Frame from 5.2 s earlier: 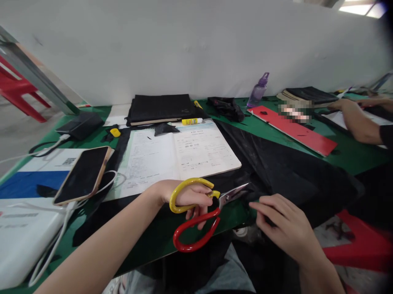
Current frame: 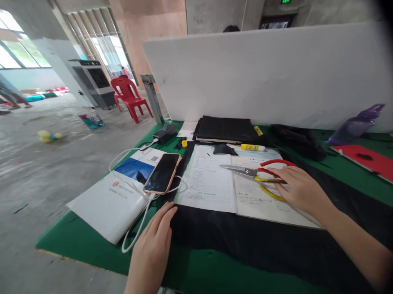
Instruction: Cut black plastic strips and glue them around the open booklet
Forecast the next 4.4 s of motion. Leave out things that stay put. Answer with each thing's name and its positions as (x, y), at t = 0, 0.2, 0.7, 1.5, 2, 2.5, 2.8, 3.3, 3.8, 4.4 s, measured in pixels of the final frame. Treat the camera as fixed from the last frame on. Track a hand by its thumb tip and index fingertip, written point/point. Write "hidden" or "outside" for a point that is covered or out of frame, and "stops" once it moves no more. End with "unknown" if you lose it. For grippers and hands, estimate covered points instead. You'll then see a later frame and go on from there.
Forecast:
yellow glue stick: (252, 148) (252, 148) (252, 148) (252, 148) (248, 148) (196, 176) (187, 202) (176, 210) (177, 214) (176, 220)
black plastic sheet: (236, 234) (236, 234) (236, 234) (236, 234) (236, 234) (236, 234) (203, 236) (196, 238) (191, 239) (191, 242)
left hand: (168, 224)/(176, 208) (169, 223)/(177, 205) (167, 225)/(178, 212) (171, 224)/(178, 216) (172, 223)/(178, 217) (171, 220)/(171, 206) (160, 218)/(164, 204) (156, 216)/(161, 201) (157, 216)/(164, 203) (157, 216)/(165, 203)
right hand: (277, 183)/(269, 171) (276, 182)/(270, 170) (278, 179)/(281, 170) (275, 157)/(271, 152) (245, 146)/(244, 140) (190, 171)/(192, 174) (182, 205)/(181, 203) (174, 217)/(168, 206) (171, 221)/(170, 216) (171, 229)/(167, 220)

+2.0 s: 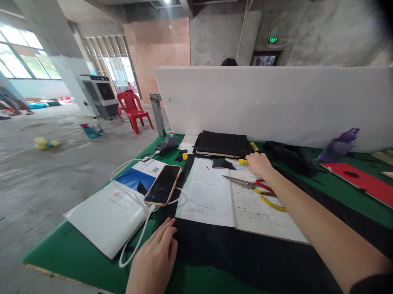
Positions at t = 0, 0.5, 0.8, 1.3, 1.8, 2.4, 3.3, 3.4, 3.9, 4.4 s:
yellow glue stick: (244, 163) (198, 188) (187, 214) (177, 222) (177, 228) (175, 233) (181, 225) (178, 225) (177, 232) (178, 233)
black plastic sheet: (233, 247) (233, 247) (203, 249) (197, 250) (192, 252) (192, 256) (175, 244) (174, 244) (172, 247) (182, 255)
left hand: (172, 237)/(177, 231) (171, 233)/(172, 218) (160, 231)/(164, 216) (156, 229)/(162, 214) stops
right hand: (242, 161)/(241, 155) (193, 183)/(194, 186) (183, 217)/(182, 215) (175, 230)/(169, 218) (172, 234)/(170, 229) (171, 243)/(167, 233) (176, 226)/(173, 226) (174, 228)/(171, 225) (172, 240)/(164, 226) (177, 239)/(171, 231)

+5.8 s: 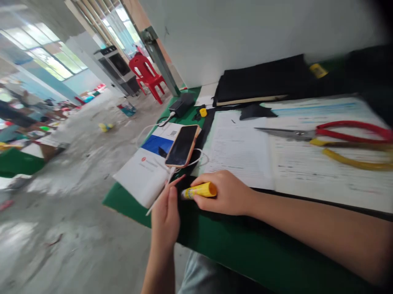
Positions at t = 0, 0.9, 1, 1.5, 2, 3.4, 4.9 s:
yellow glue stick: (198, 191) (204, 190) (203, 191) (201, 183) (199, 184) (202, 187) (198, 187)
black plastic sheet: (206, 215) (203, 213) (198, 213) (212, 214) (207, 212) (214, 215) (217, 216)
left hand: (175, 185)/(181, 177) (174, 185)/(181, 175) (173, 186)/(179, 175) (179, 192)/(183, 175) (175, 188)/(180, 174) (160, 189)/(182, 176) (175, 186)/(179, 176)
right hand: (195, 199)/(192, 191) (200, 197)/(196, 187) (200, 196)/(196, 188) (200, 188)/(195, 181) (196, 191)/(191, 180) (200, 192)/(195, 184) (193, 194)/(189, 182)

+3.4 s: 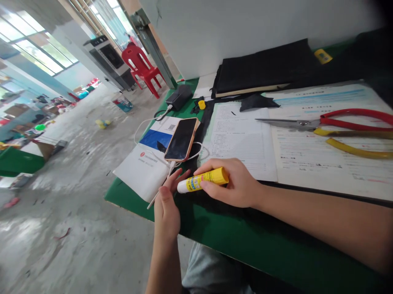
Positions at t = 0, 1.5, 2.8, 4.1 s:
yellow glue stick: (203, 180) (198, 180) (201, 184) (217, 147)
black plastic sheet: (215, 207) (219, 211) (212, 210) (234, 204)
left hand: (160, 184)/(182, 170) (175, 180)/(179, 170) (171, 180)/(179, 172) (186, 200)/(194, 182)
right hand: (201, 185)/(196, 177) (194, 188)/(189, 176) (195, 189)/(194, 181) (221, 139)/(225, 152)

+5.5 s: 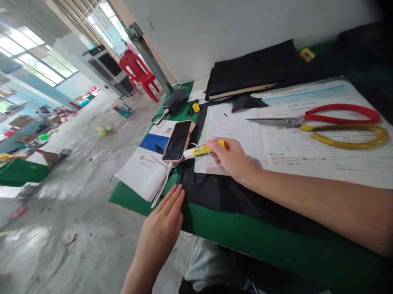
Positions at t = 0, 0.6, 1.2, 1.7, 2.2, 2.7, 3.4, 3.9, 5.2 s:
yellow glue stick: (204, 149) (206, 140) (181, 162) (175, 172) (169, 186) (174, 160) (255, 125) (259, 126) (218, 157)
smartphone in orange case: (178, 140) (178, 140) (178, 140) (178, 140) (178, 140) (178, 140) (178, 141) (184, 137) (182, 131)
left hand: (178, 209)/(187, 192) (189, 230)/(181, 198) (185, 227)/(178, 198) (184, 225)/(177, 198) (184, 223)/(178, 202) (182, 222)/(179, 201) (161, 164)/(159, 147) (186, 151)/(172, 126) (180, 147)/(164, 124)
right hand: (206, 140)/(208, 153) (199, 148)/(201, 143) (178, 173)/(178, 165) (172, 182)/(171, 174) (168, 194)/(167, 188) (168, 177)/(168, 165) (254, 130)/(261, 121) (252, 133)/(265, 120) (188, 123)/(193, 129)

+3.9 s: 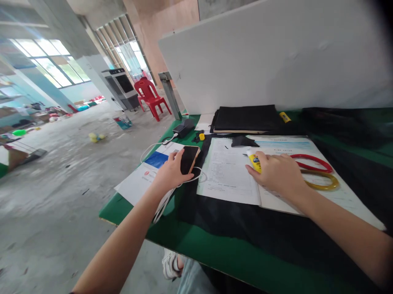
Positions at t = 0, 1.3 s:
yellow glue stick: (254, 162) (223, 183)
right hand: (250, 167)/(259, 158) (202, 151)/(204, 156)

